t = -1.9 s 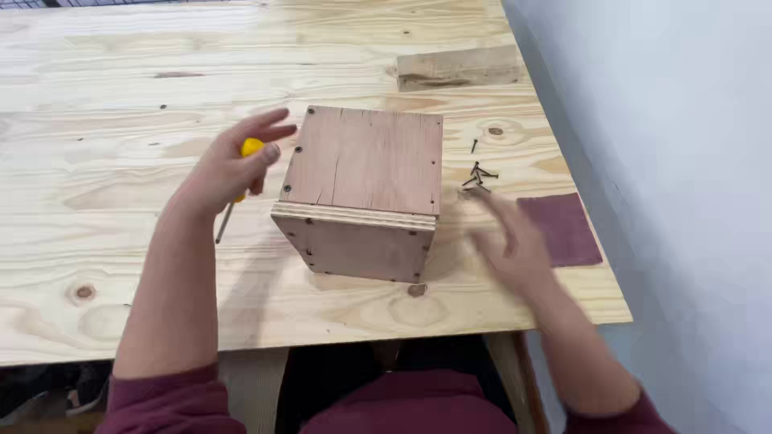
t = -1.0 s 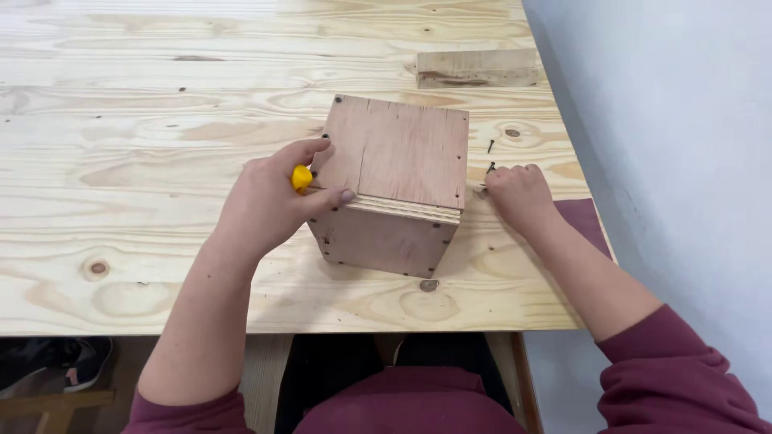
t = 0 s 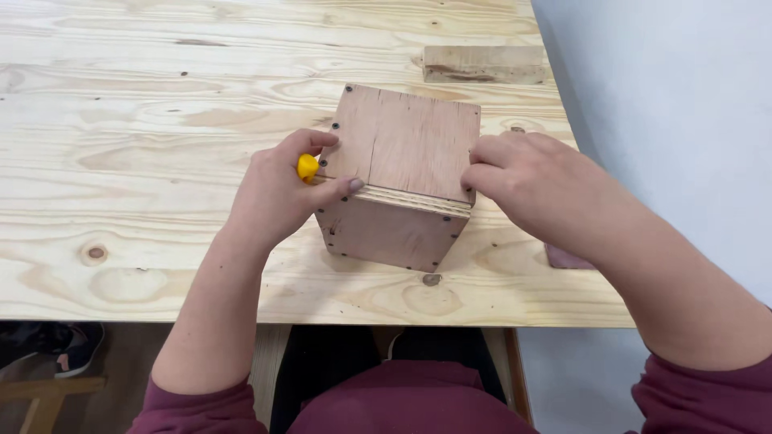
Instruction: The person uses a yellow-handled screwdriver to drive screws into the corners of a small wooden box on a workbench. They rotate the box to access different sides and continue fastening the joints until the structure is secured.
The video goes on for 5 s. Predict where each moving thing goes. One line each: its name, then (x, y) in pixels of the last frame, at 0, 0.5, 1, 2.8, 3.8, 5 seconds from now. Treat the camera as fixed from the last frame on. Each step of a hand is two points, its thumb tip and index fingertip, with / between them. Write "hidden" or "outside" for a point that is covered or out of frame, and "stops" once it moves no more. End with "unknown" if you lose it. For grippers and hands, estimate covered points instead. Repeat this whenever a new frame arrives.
yellow-handled screwdriver: (308, 169) (313, 107) (499, 91) (523, 101) (522, 100) (538, 73)
small wooden box: (397, 176) (403, 183) (403, 183) (403, 183) (405, 184) (413, 199)
black screw: (490, 178) (476, 186) (478, 180) (475, 191) stops
left hand: (357, 184)/(335, 146) (300, 12)/(308, 21) outside/(524, 18) (636, 31)/(501, 52) (594, 46)/(542, 50) unknown
right hand: (582, 226)/(486, 191) (469, 192)/(473, 161) (467, 188)/(481, 161) (466, 244)/(508, 178) (433, 243)/(470, 188) (511, 87)/(532, 62)

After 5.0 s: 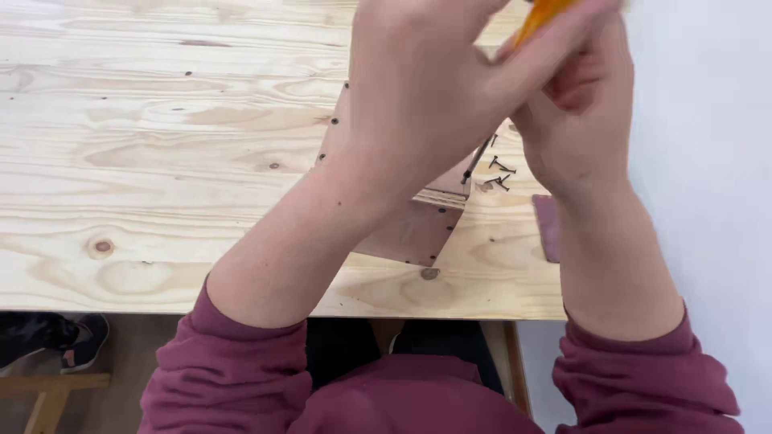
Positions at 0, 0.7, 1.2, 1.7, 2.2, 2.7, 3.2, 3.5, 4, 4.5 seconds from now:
yellow-handled screwdriver: (521, 60) (462, 99) (230, 165) (248, 231) (268, 306) (293, 306) (297, 293) (303, 284) (302, 279) (304, 278)
small wooden box: (404, 183) (398, 178) (405, 176) (430, 183) (419, 195) (402, 163) (404, 157) (407, 152) stops
black screw: (466, 178) (466, 178) (391, 227) (348, 240) (349, 282) (362, 256) (375, 243) stops
right hand: (496, 74)/(514, 49) (512, 109)/(471, 100) (447, 157)/(478, 136) (368, 192)/(446, 172) (338, 260)/(396, 224) (356, 237)/(400, 209) (360, 231)/(397, 192) (367, 227)/(403, 186) stops

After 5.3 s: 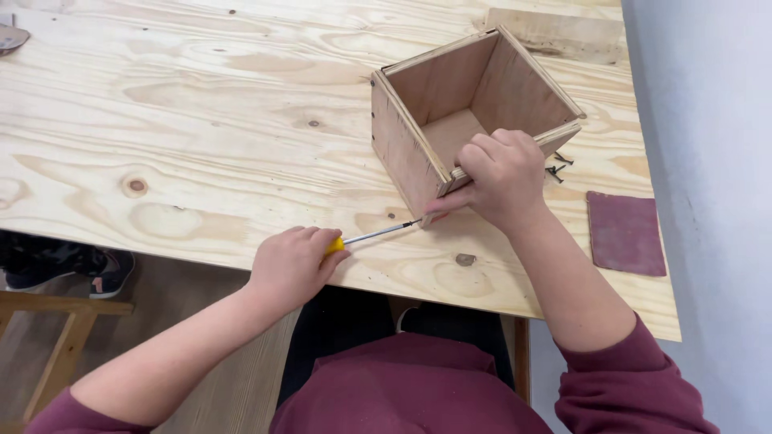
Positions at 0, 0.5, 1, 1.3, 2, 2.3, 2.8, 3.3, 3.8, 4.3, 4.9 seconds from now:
yellow-handled screwdriver: (338, 244) (340, 250) (350, 264) (341, 256) (346, 249) (335, 249) (328, 244) (321, 217) (320, 223) (326, 219) (326, 219)
black screw: hidden hidden hidden hidden hidden hidden hidden hidden (562, 165) (434, 275) (426, 197)
left hand: (342, 257)/(335, 239) (340, 256)/(349, 239) (361, 268)/(358, 276) (348, 266)/(347, 244) (344, 260)/(357, 236) (338, 260)/(348, 236) (333, 255)/(339, 228) (312, 231)/(320, 211) (323, 229)/(326, 209) (432, 285)/(443, 272) (410, 207)/(410, 199)
right hand: (418, 203)/(466, 168) (426, 204)/(458, 165) (426, 199)/(458, 166) (425, 200)/(456, 166) (425, 203)/(456, 167) (430, 205)/(452, 164) (433, 208)/(455, 165) (547, 182)/(546, 170) (558, 177)/(566, 171) (445, 277)/(446, 275) (479, 185)/(501, 141)

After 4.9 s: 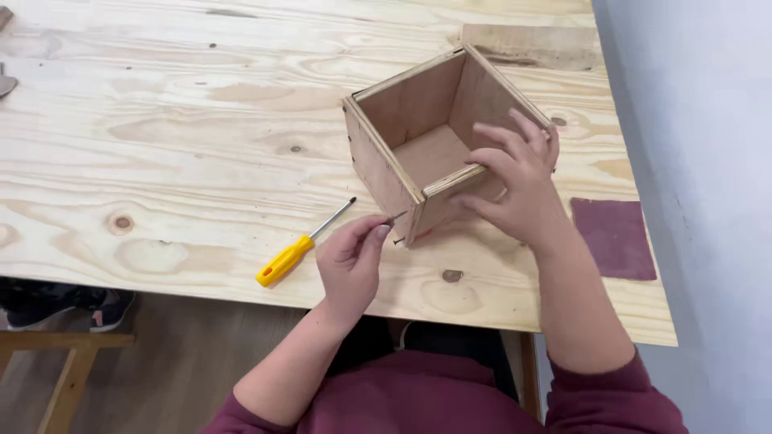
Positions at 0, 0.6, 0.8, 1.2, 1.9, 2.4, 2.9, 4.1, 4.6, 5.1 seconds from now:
yellow-handled screwdriver: (305, 242) (305, 242) (305, 242) (305, 242) (305, 242) (296, 261) (301, 269) (298, 258) (299, 264) (300, 268)
black screw: (397, 216) (406, 211) (406, 211) (388, 209) (379, 212) stops
left hand: (383, 226)/(382, 219) (389, 217)/(390, 212) (388, 219)/(389, 214) (376, 218)/(378, 206) (331, 230)/(316, 205) (279, 281)/(275, 253) (282, 289)/(282, 261) (294, 267)/(288, 251) (297, 270)/(295, 242) (304, 280)/(292, 258)
right hand: (450, 200)/(468, 156) (445, 198)/(467, 170) (445, 199)/(468, 171) (437, 204)/(461, 175) (433, 206)/(460, 176) (430, 208)/(459, 176) (430, 208)/(459, 178) (427, 208)/(457, 178) (427, 207)/(456, 177) (421, 230)/(443, 177)

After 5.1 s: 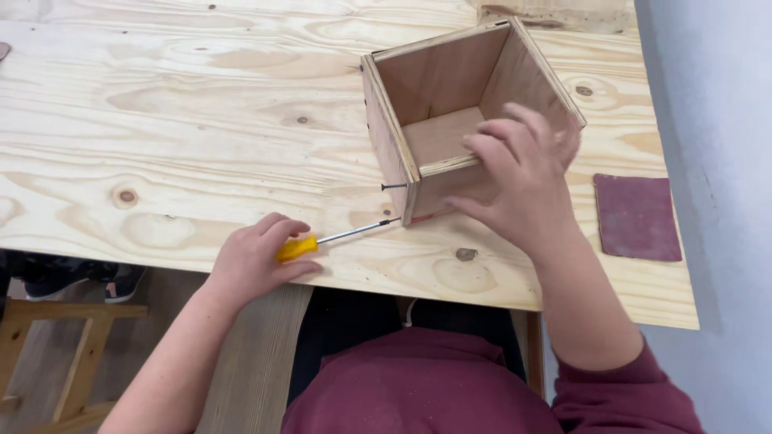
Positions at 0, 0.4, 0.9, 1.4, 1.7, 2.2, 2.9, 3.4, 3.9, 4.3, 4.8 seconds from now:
yellow-handled screwdriver: (310, 244) (309, 243) (318, 244) (317, 241) (317, 243) (318, 251) (280, 235) (295, 230) (296, 220) (297, 212) (287, 215)
left hand: (315, 255)/(302, 233) (320, 256)/(308, 231) (325, 254)/(313, 236) (321, 249)/(319, 231) (324, 253)/(310, 242) (321, 261)/(315, 259) (283, 248)/(280, 230) (297, 236)/(290, 223) (297, 230)/(298, 213) (295, 216)/(301, 207) (291, 220)/(272, 238)
right hand: (439, 205)/(466, 148) (406, 219)/(452, 164) (409, 203)/(461, 163) (406, 199)/(465, 165) (407, 202)/(464, 163) (405, 201)/(462, 164) (406, 202)/(462, 165) (409, 203)/(463, 166) (408, 203)/(464, 166) (410, 203)/(465, 167) (402, 201)/(461, 166)

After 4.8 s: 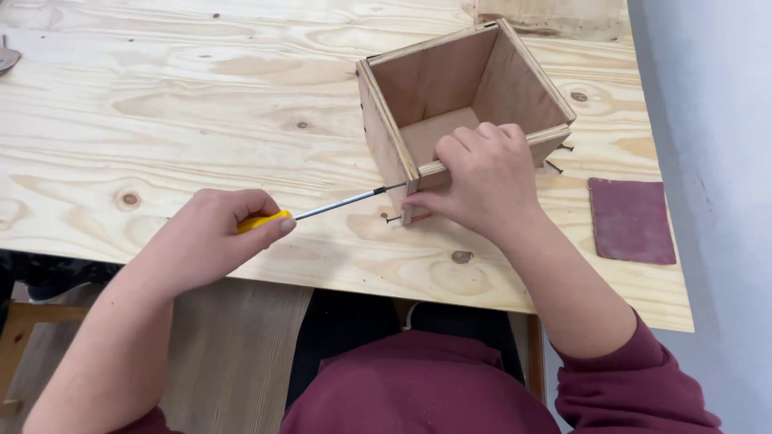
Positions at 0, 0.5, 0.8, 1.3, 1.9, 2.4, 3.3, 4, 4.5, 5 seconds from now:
yellow-handled screwdriver: (286, 219) (283, 215) (283, 213) (280, 203) (284, 215) (283, 214) (286, 210) (284, 203) (288, 211) (295, 210)
left hand: (290, 224)/(272, 241) (275, 228)/(290, 214) (281, 227)/(288, 200) (247, 187)/(243, 178) (219, 203)/(243, 191) (234, 240)/(230, 192) (236, 239)/(220, 179) (229, 220)/(235, 186) (245, 226)/(216, 175) (260, 227)/(246, 186)
right hand: (399, 206)/(456, 171) (397, 201)/(451, 166) (401, 197)/(442, 159) (400, 194)/(438, 155) (405, 197)/(437, 159) (397, 200)/(450, 166) (401, 199)/(441, 163) (394, 201)/(451, 168) (405, 199)/(440, 159) (410, 196)/(444, 157)

